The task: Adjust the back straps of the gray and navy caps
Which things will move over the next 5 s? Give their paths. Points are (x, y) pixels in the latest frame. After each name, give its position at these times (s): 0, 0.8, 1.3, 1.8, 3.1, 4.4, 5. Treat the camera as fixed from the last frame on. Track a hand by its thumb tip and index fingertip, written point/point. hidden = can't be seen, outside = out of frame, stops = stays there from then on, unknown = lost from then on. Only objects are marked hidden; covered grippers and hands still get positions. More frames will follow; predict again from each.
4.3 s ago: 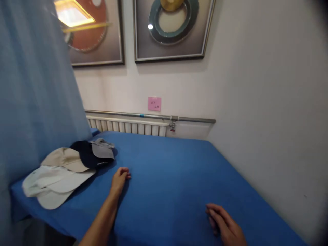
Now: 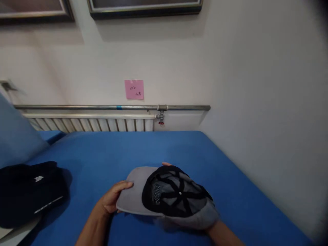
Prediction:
gray baseball cap: (168, 197) (173, 188) (166, 191) (166, 189) (152, 189) stops
left hand: (133, 183)/(136, 188) (161, 212)/(165, 204) (161, 210)/(164, 198) (173, 229)/(174, 229) (146, 194)/(145, 194) (148, 198)/(147, 195) (149, 199)/(149, 195)

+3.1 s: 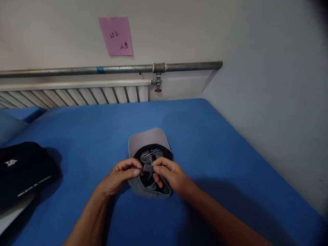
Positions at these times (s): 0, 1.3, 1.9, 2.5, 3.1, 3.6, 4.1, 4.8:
left hand: (140, 170)/(140, 170) (143, 173)/(142, 171) (144, 175)/(144, 170) (146, 178)/(143, 174) (143, 180)/(144, 179) (146, 181)/(145, 178) (148, 184)/(147, 182) (148, 190)/(149, 185)
right hand: (153, 166)/(154, 170) (152, 174)/(149, 173) (151, 167)/(145, 167) (146, 182)/(146, 181) (151, 175)/(151, 173) (150, 179)/(152, 175) (151, 183)/(152, 183) (152, 183)/(153, 181)

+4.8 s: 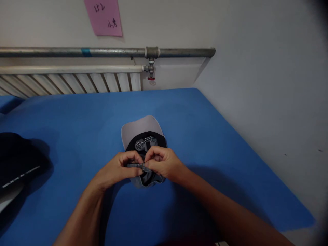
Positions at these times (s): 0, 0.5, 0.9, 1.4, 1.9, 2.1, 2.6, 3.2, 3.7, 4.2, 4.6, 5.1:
left hand: (143, 171)/(143, 167) (145, 170)/(144, 165) (143, 168)/(144, 163) (143, 163)/(143, 160) (140, 161)/(138, 163) (140, 161)/(141, 164) (133, 162)/(130, 166) (141, 176)/(143, 172) (139, 172)/(141, 169) (140, 172)/(142, 170) (143, 161)/(141, 159) (137, 163)/(136, 159)
right hand: (146, 165)/(147, 163) (147, 165)/(148, 164) (145, 162)/(148, 159) (142, 167)/(141, 162) (143, 166)/(142, 160) (142, 167)/(141, 161) (147, 167)/(142, 164) (149, 170)/(140, 165) (152, 163)/(147, 163) (151, 161)/(149, 163) (154, 159)/(151, 159) (164, 161)/(163, 159)

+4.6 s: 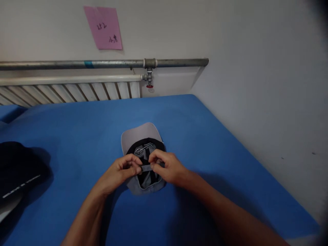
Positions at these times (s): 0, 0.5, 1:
left hand: (142, 168)/(141, 165) (137, 170)/(136, 166) (141, 178)/(143, 172)
right hand: (154, 166)/(151, 166) (163, 167)/(162, 165) (166, 164)/(164, 164)

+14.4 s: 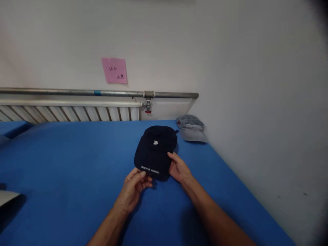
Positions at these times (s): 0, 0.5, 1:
navy baseball cap: (156, 152) (149, 152) (152, 151)
left hand: (146, 170)/(146, 169) (140, 170)/(141, 165) (148, 176)/(147, 173)

